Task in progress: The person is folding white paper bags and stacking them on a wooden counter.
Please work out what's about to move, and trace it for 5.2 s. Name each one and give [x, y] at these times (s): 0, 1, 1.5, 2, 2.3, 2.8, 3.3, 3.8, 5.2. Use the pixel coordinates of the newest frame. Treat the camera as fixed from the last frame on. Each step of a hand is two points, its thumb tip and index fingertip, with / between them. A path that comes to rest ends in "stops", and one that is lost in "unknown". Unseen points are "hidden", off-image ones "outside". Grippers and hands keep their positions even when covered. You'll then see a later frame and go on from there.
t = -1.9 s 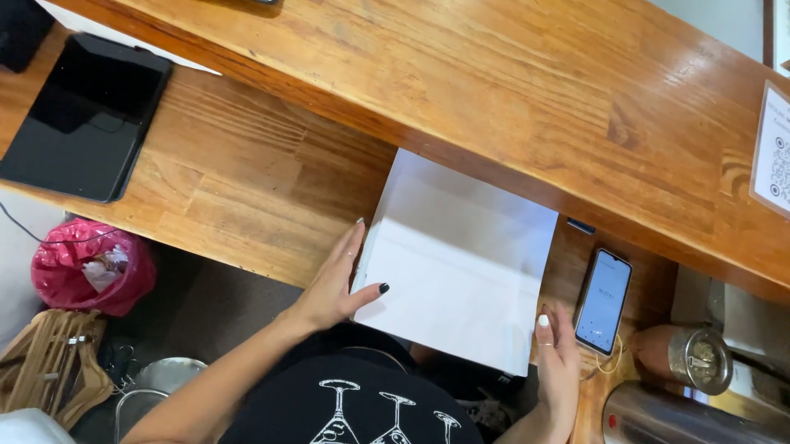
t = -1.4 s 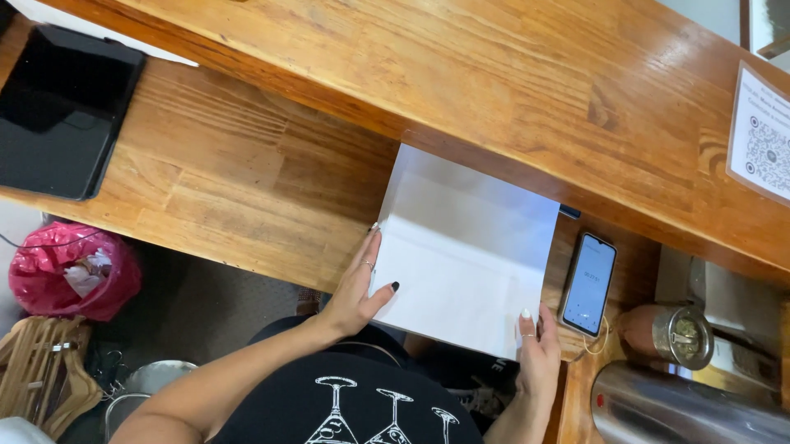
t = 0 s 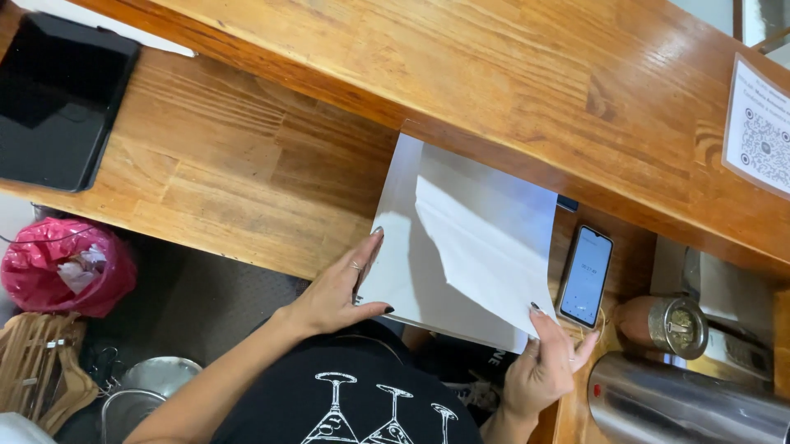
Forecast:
white paper bag: [484, 244] [326, 205] [241, 189] [259, 181] [258, 190] [245, 184] [246, 179] [234, 180] [234, 180]
white paper bag: hidden [443, 246] [443, 246] [443, 246] [443, 246] [443, 246] [443, 246] [443, 246] [465, 236]
left hand: [387, 307]/[378, 233] [263, 241]/[268, 241] [155, 246]/[155, 266] [194, 220]/[204, 210] [174, 234]/[189, 251] [163, 240]/[166, 232] [145, 226]/[150, 235] [145, 222]/[136, 260] [390, 298]/[396, 243]
right hand: [543, 330]/[531, 317] [435, 317]/[441, 293] [422, 313]/[429, 284] [410, 304]/[414, 273] [415, 309]/[422, 279] [421, 306]/[424, 276] [422, 309]/[434, 276] [432, 317]/[454, 274] [449, 334]/[503, 288]

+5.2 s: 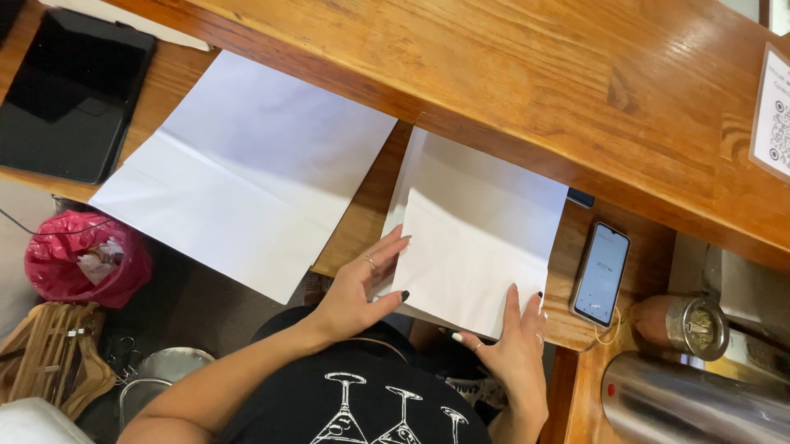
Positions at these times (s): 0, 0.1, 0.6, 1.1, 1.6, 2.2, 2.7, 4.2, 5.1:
white paper bag: [478, 234] [477, 237] [481, 228] [441, 241] [243, 182] [252, 181] [244, 174] stops
white paper bag: hidden hidden hidden hidden [466, 239] [466, 239] [466, 239] [462, 253] [353, 228]
left hand: [400, 295]/[408, 241] [398, 290]/[400, 231] [386, 272]/[386, 223] [381, 261]/[394, 255] [157, 221]/[156, 206] [141, 209]/[161, 241] [287, 303]/[293, 265] [329, 266]/[340, 264] [287, 254]/[285, 224]
right hand: [459, 331]/[515, 286] [464, 332]/[515, 289] [508, 317]/[508, 302] [433, 328]/[433, 303] [463, 315]/[472, 282] [453, 310]/[459, 279] [500, 299]/[526, 275] [584, 321]/[559, 303] [432, 282]/[430, 254]

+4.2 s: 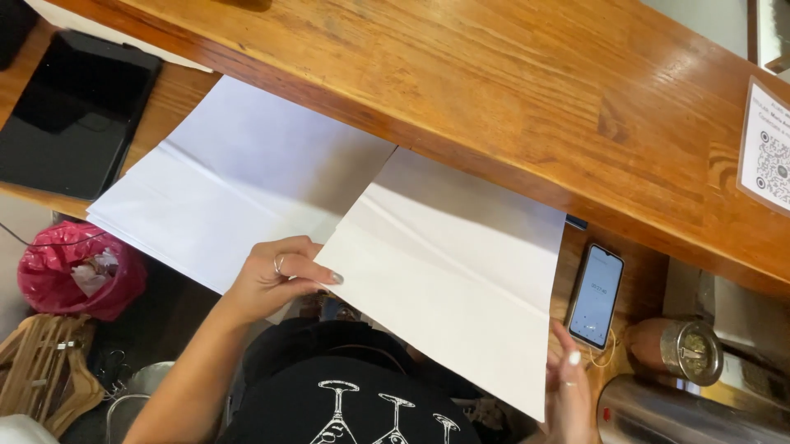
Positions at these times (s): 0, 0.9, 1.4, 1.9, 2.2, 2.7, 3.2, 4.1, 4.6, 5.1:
white paper bag: [454, 271] [348, 245] [253, 198] [246, 196] [247, 195] [247, 195] [247, 195] [247, 195] [247, 195] hidden
white paper bag: hidden hidden [465, 259] [465, 259] [465, 259] [465, 259] [465, 259] [461, 248] [358, 233] [245, 194]
left hand: [322, 283]/[333, 281] [282, 269]/[280, 239] [194, 237]/[181, 206] [140, 221]/[83, 207] [203, 232]/[137, 184] [379, 338]/[390, 268] [381, 326]/[387, 277] [395, 276]/[397, 234] [299, 265]/[306, 228] [205, 248]/[204, 239]
right hand: [575, 341]/[551, 322] [425, 299]/[424, 271] [469, 297]/[481, 264] [465, 306]/[469, 278] [451, 313]/[474, 281] [407, 342]/[433, 283] [400, 350]/[427, 281] [522, 346]/[527, 341] [468, 393]/[486, 337] [423, 319]/[424, 292]

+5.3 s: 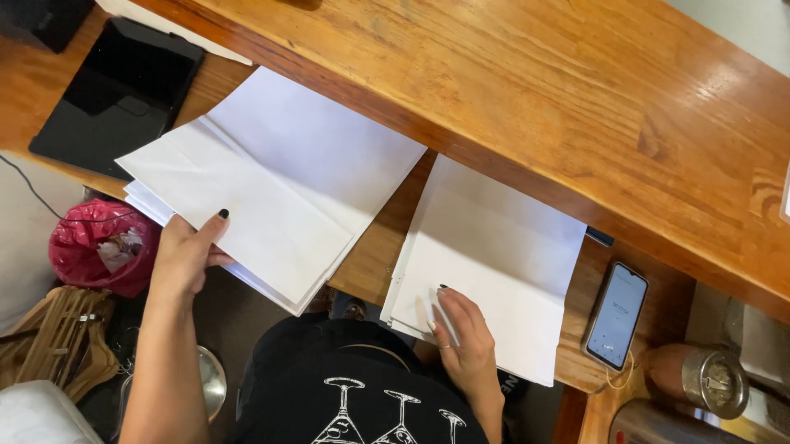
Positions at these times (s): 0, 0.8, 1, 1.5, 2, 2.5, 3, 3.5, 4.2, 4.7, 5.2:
white paper bag: [488, 268] [488, 268] [488, 265] [500, 255] [494, 278] [379, 233] [269, 185] stops
white paper bag: hidden hidden hidden hidden hidden [487, 263] [487, 263] [487, 263] [493, 263] [505, 266] [483, 262]
left hand: [223, 216]/[214, 201] [410, 331]/[413, 267] [412, 326]/[414, 278] [417, 275]/[403, 264] [401, 280]/[387, 235] [322, 249]/[313, 218] [202, 216]/[197, 209] [169, 204]/[125, 187] [407, 342]/[427, 304] [436, 329]/[435, 258] [412, 291]/[410, 246]
right hand: [437, 323]/[441, 296] [427, 332]/[451, 293] [429, 329]/[448, 293] [620, 384]/[612, 366] [541, 335]/[561, 308] [470, 318]/[490, 282] [461, 315]/[472, 278] [462, 320]/[467, 293] [427, 337]/[443, 303] [489, 312]/[486, 297] [468, 323]/[472, 297]

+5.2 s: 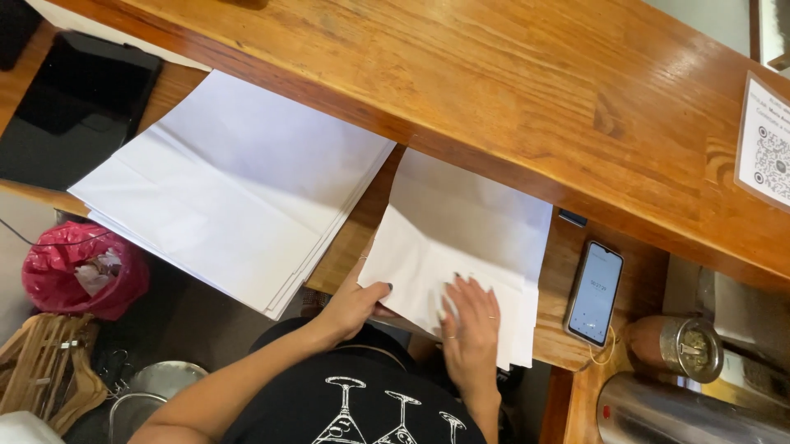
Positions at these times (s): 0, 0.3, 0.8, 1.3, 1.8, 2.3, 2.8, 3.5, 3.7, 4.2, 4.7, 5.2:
white paper bag: [457, 253] [419, 253] [262, 205] [226, 189] [234, 187] stops
white paper bag: hidden hidden [462, 256] [462, 256] [462, 256] [462, 256] [463, 253] [466, 248] [465, 241] [463, 241] [455, 254] [415, 248]
left hand: [388, 287]/[384, 243] [349, 276]/[341, 219] [150, 241]/[161, 232] [106, 199]/[118, 198] [103, 182]/[21, 154] [397, 330]/[407, 283] [388, 320]/[401, 271] [386, 280]/[411, 276] [388, 288]/[405, 282] [395, 275]/[393, 267] [387, 272]/[357, 211] [360, 272]/[362, 247]
right hand: [444, 314]/[447, 287] [478, 322]/[502, 287] [429, 307]/[444, 268] [436, 306]/[441, 284] [422, 310]/[434, 283] [400, 325]/[412, 295] [404, 332]/[390, 310] [473, 327]/[480, 308] [573, 341]/[599, 333] [556, 333]/[554, 316] [511, 337]/[516, 310] [457, 329]/[477, 296]

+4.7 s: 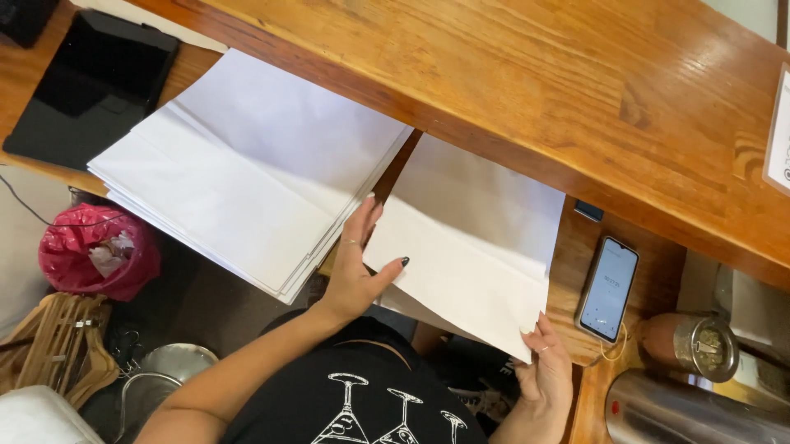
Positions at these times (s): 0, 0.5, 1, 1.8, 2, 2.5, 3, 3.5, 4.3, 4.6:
white paper bag: [467, 247] [427, 239] [243, 166] stops
left hand: [399, 261]/[371, 200] [371, 261]/[374, 236] [185, 206]/[177, 187] [250, 214]/[204, 163] [379, 296]/[392, 236] [407, 313]/[418, 266] [403, 320]/[416, 270] [405, 321]/[416, 272] [410, 292]/[411, 268] [408, 282]/[416, 251]
right hand: [520, 332]/[526, 305] [467, 321]/[488, 289] [440, 294]/[436, 276] [410, 327]/[431, 277] [413, 323]/[432, 275] [430, 308]/[430, 283] [408, 323]/[422, 271] [418, 321]/[422, 283] [442, 296]/[434, 276] [431, 310]/[419, 292]

